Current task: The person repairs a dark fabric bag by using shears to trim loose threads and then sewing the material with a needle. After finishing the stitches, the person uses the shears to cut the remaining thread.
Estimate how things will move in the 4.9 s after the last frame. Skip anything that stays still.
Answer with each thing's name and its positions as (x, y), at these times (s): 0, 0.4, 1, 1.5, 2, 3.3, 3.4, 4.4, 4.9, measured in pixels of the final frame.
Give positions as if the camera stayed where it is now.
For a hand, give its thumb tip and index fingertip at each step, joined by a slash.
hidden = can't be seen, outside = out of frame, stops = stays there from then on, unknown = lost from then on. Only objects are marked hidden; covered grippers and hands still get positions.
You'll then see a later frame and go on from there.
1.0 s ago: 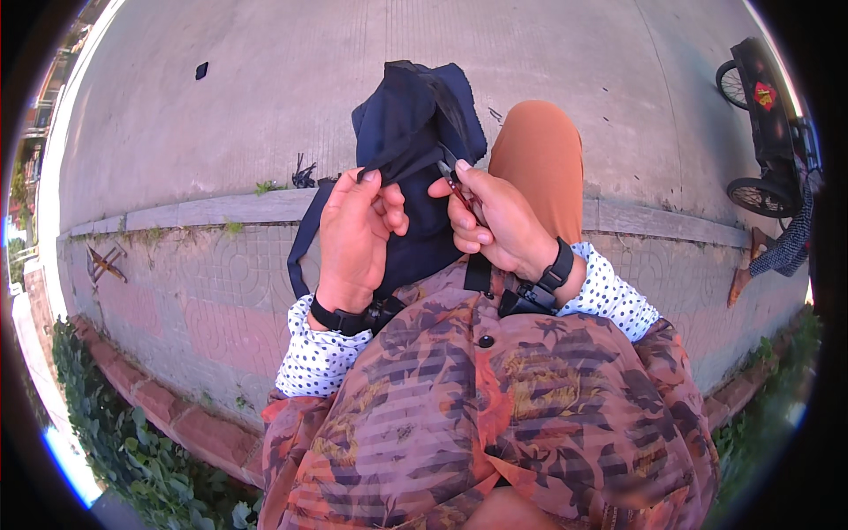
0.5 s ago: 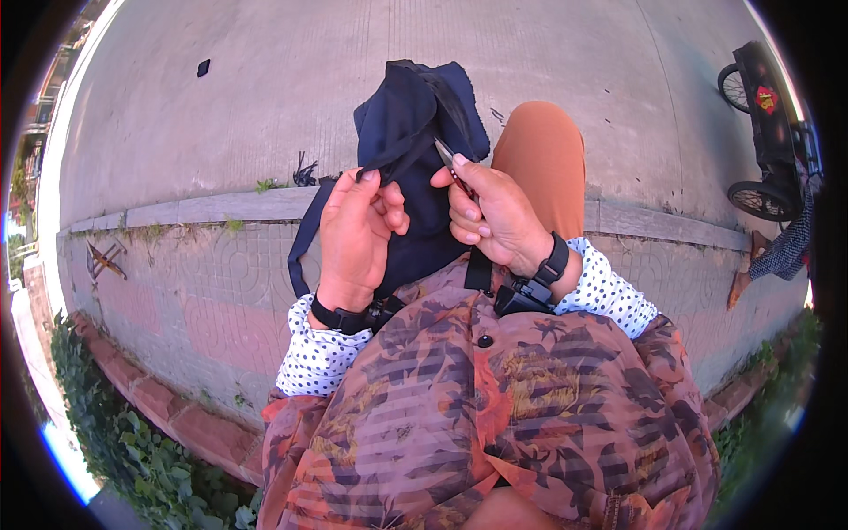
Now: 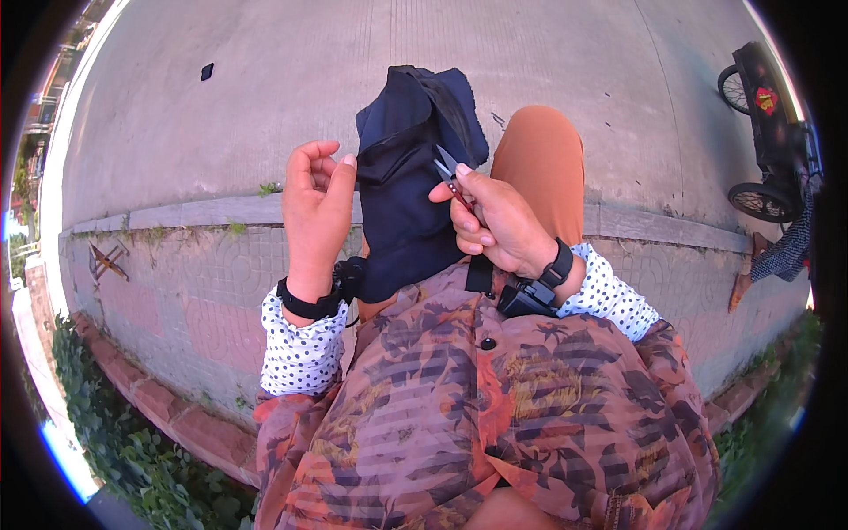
small red-handled thread shears: (454, 183) (456, 183) (454, 194) (453, 183) (455, 180) (467, 183) stops
left hand: (350, 156)/(334, 147) (395, 141)/(393, 125) (356, 156)/(352, 146) (369, 166)/(394, 141) (348, 173)/(356, 149) (378, 148)/(378, 128) (370, 145)/(370, 127) (380, 168)/(386, 154) (376, 155)/(385, 134)
right hand: (467, 168)/(438, 202) (468, 166)/(440, 200) (461, 181)/(437, 209) (461, 173)/(438, 202) (463, 173)/(441, 201) (477, 168)/(450, 200) (477, 167)/(450, 199) (480, 172)/(457, 202) unknown

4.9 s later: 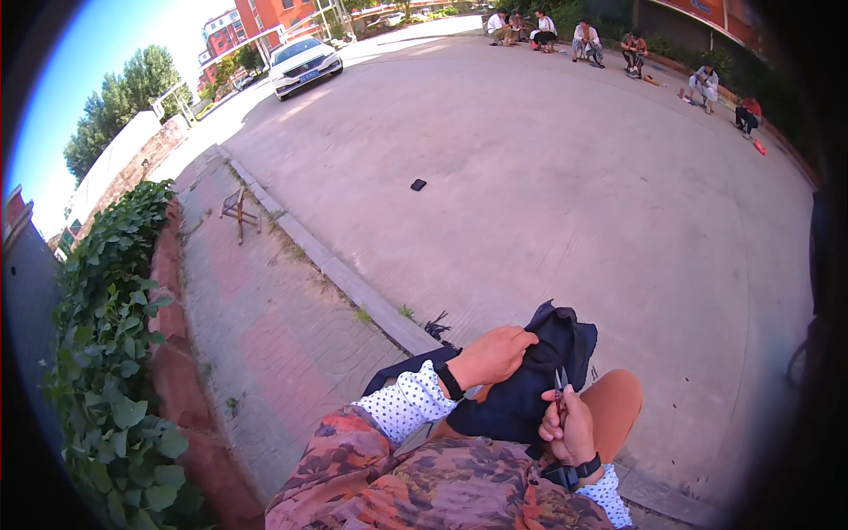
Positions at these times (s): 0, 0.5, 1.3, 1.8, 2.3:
left hand: (520, 352)/(534, 342) (520, 355)/(533, 346) (522, 354)/(533, 344) (518, 353)/(532, 342) (532, 373)/(546, 360)

